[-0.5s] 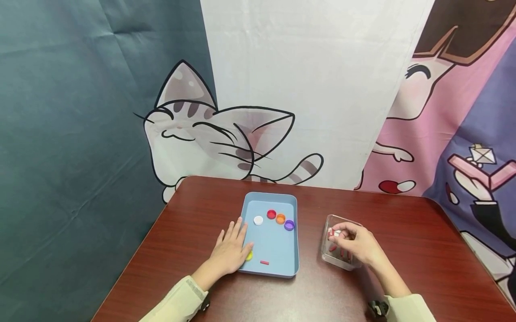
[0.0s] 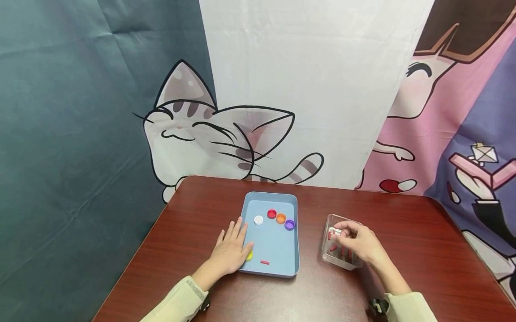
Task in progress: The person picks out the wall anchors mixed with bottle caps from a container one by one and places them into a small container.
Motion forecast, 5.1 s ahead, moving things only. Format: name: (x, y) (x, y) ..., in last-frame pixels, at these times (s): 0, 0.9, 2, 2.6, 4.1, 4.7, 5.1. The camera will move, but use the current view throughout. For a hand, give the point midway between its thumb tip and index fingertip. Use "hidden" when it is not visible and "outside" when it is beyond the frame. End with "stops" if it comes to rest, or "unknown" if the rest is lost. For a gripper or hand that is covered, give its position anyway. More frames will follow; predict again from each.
small red wall anchor: (265, 262) (265, 262) (265, 262) (265, 262) (264, 262) (265, 257) (271, 246)
right hand: (335, 236) (312, 235) (278, 244) (268, 254) (265, 267) (265, 260) (271, 251)

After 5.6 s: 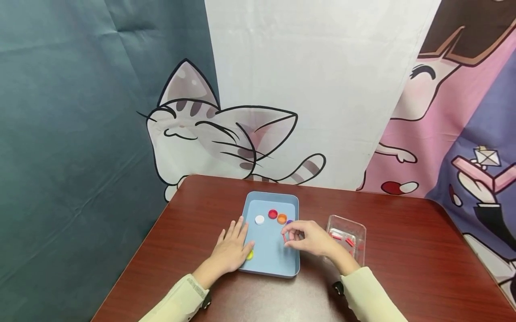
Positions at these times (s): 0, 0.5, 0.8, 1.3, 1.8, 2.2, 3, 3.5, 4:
small red wall anchor: (285, 238) (296, 233) (304, 231) (318, 227) (327, 227) (335, 226) (349, 228) (351, 227) hidden
right hand: (284, 243) (296, 238) (303, 235) (318, 232) (327, 230) (336, 231) (350, 233) (352, 231) unknown

